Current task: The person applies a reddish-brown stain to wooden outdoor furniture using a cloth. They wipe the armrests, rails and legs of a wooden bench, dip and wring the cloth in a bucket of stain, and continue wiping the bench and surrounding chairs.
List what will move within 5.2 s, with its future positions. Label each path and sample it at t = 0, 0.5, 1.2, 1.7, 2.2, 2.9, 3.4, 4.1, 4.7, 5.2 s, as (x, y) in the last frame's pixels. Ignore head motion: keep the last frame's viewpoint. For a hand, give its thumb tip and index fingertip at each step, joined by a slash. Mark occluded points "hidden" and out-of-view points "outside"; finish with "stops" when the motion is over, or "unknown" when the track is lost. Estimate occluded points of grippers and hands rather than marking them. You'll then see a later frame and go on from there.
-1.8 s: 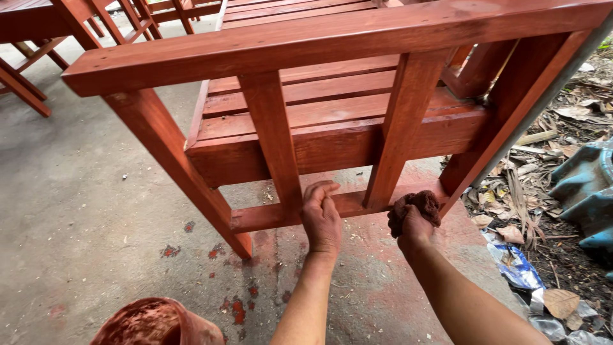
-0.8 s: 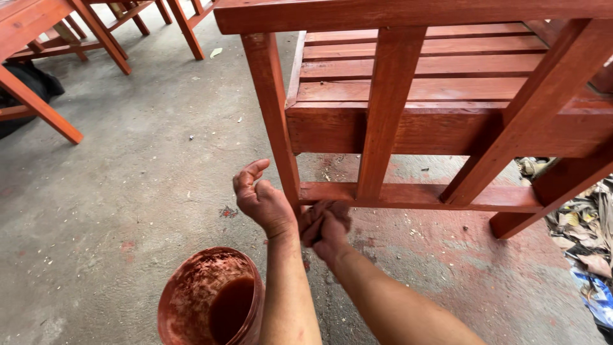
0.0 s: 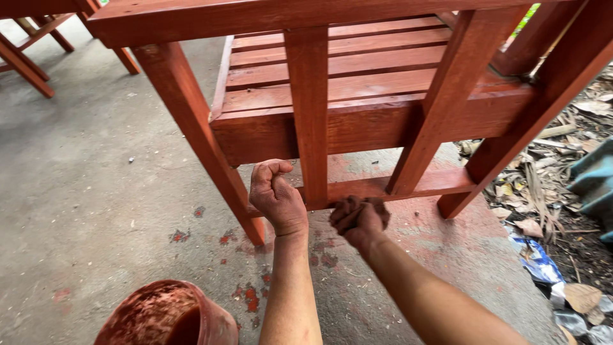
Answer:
reddish-brown staining cloth: (354, 213) (462, 197) (484, 196) (441, 185) (436, 180) (430, 189) (370, 172) (357, 185) (269, 194) (264, 179)
left hand: (277, 177)/(286, 171) (320, 173)/(332, 171) (341, 178)/(352, 177) (350, 178)/(363, 176) (337, 177)/(349, 175) (321, 174)/(333, 171) (282, 181)/(290, 174) (248, 187)/(255, 178) (233, 189)/(238, 180) (224, 182)/(232, 176)
right hand: (347, 204)/(353, 203) (470, 191)/(461, 191) (464, 193)/(483, 190) (434, 189)/(440, 175) (437, 189)/(428, 172) (426, 185)/(426, 192) (364, 179)/(370, 172) (352, 189)/(356, 186) (274, 197)/(279, 182) (247, 201)/(247, 187)

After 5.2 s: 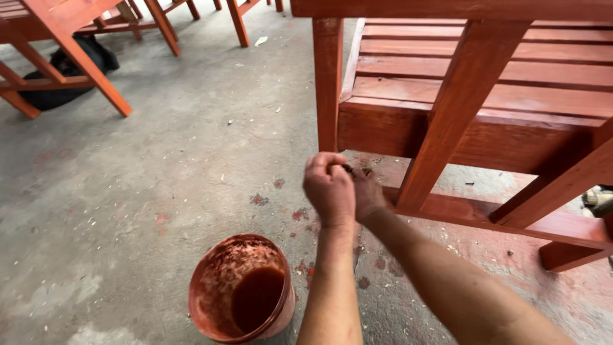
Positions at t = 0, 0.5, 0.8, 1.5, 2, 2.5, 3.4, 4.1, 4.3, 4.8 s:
reddish-brown staining cloth: (356, 173) (399, 243) (485, 271) (530, 258) (568, 271) (568, 273) (567, 216) outside outside outside
left hand: (330, 168)/(339, 164) (419, 182)/(431, 181) (470, 225)/(496, 224) (519, 246)/(531, 247) (506, 255)/(511, 258) (531, 263)/(539, 267) (546, 248)/(554, 255) (568, 257)/(574, 260) (558, 256)/(567, 260) (556, 251)/(569, 254)
right hand: (334, 190)/(337, 177) (388, 249)/(386, 236) (485, 278)/(478, 274) (529, 258)/(536, 248) (534, 268)/(535, 266) (578, 287)/(579, 281) (581, 213)/(588, 206) outside outside outside

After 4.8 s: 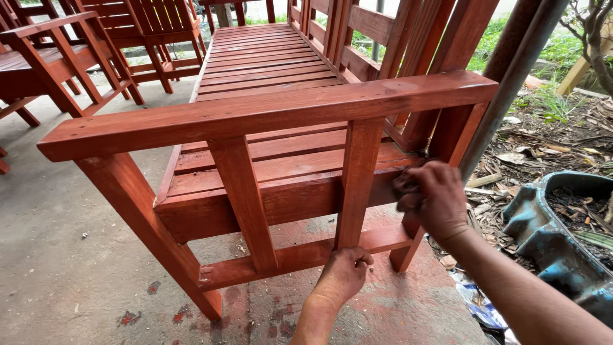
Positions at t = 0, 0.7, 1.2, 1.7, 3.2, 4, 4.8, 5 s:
reddish-brown staining cloth: (408, 192) (400, 202) (422, 148) (397, 158) (386, 92) (124, 145) (98, 200) (79, 197)
left hand: (360, 264)/(369, 263) (366, 265)/(373, 265) (361, 262)/(368, 261) (360, 262)/(368, 263) (334, 149)/(347, 149) outside outside outside
right hand: (407, 198)/(413, 172) (405, 229)/(391, 203) (436, 148)/(427, 129) (412, 147)/(417, 136) (396, 91)/(394, 70) (128, 137)/(114, 108) (110, 209)/(79, 187) (76, 196)/(51, 172)

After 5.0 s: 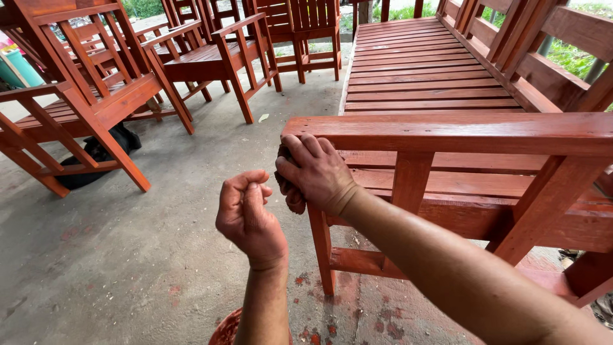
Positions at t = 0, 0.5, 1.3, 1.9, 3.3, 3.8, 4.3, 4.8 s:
reddish-brown staining cloth: (290, 182) (289, 180) (365, 175) (564, 184) outside outside (447, 133) (307, 132)
left hand: (251, 184)/(261, 175) (245, 182)/(253, 174) (335, 160)/(344, 153) (487, 135)/(506, 129) (531, 144)/(555, 140) (456, 167)/(474, 167) (342, 187)/(354, 185) (249, 202)/(257, 196)
right hand: (287, 180)/(279, 161) (289, 175)/(284, 155) (370, 163)/(366, 151) (583, 175)/(562, 141) outside outside (449, 113)/(451, 100) (304, 120)/(308, 103)

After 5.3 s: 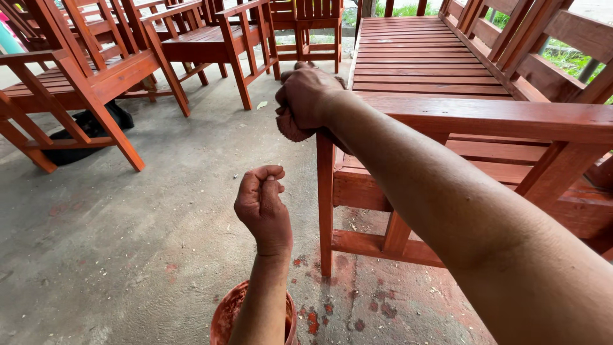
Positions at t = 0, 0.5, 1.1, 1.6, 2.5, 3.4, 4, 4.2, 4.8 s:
reddish-brown staining cloth: (295, 125) (297, 149) (348, 201) (350, 193) (354, 240) (387, 185) (379, 236) (350, 233) (356, 235)
left hand: (269, 176)/(278, 170) (284, 177)/(292, 170) (289, 176)/(297, 172) (304, 181)/(313, 176) (328, 183)/(337, 179) (330, 182)/(338, 179) (333, 197)/(337, 189) (350, 229)/(333, 196) (321, 235)/(307, 210)
right hand: (290, 112)/(287, 112) (290, 140)/(288, 138) (349, 197)/(337, 186) (361, 192)/(358, 186) (361, 236)/(352, 217) (400, 195)/(390, 163) (378, 227)/(374, 212) (355, 207)/(350, 204) (369, 219)/(357, 220)

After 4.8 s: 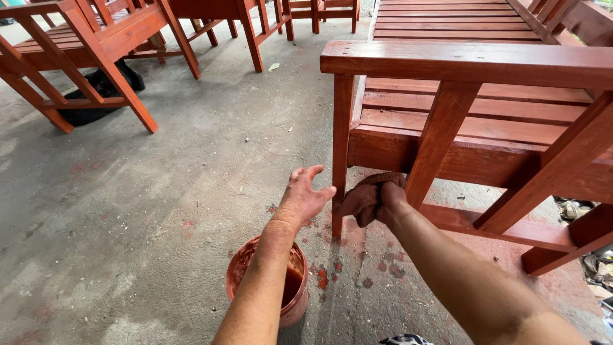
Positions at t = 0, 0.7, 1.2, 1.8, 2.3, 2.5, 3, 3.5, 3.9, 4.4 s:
reddish-brown staining cloth: (367, 196) (351, 200) (348, 200) (359, 220) (360, 230) (354, 219) (360, 247) (350, 234) (345, 246) (350, 247)
left hand: (333, 192)/(320, 167) (320, 179)/(328, 166) (307, 184)/(315, 171) (365, 229)/(334, 200) (366, 236)/(341, 206) (364, 224)/(342, 208) (374, 224)/(362, 221) (355, 216)/(347, 211) (352, 228)/(347, 230) (354, 228)/(351, 231)
right hand: (381, 181)/(369, 183) (354, 187)/(354, 185) (353, 199)/(351, 187) (351, 202)/(345, 201) (360, 208)/(355, 211) (363, 203)/(365, 204) (364, 196)/(360, 191) (346, 194)/(347, 193) (350, 204)/(346, 201) (352, 208)/(349, 201)

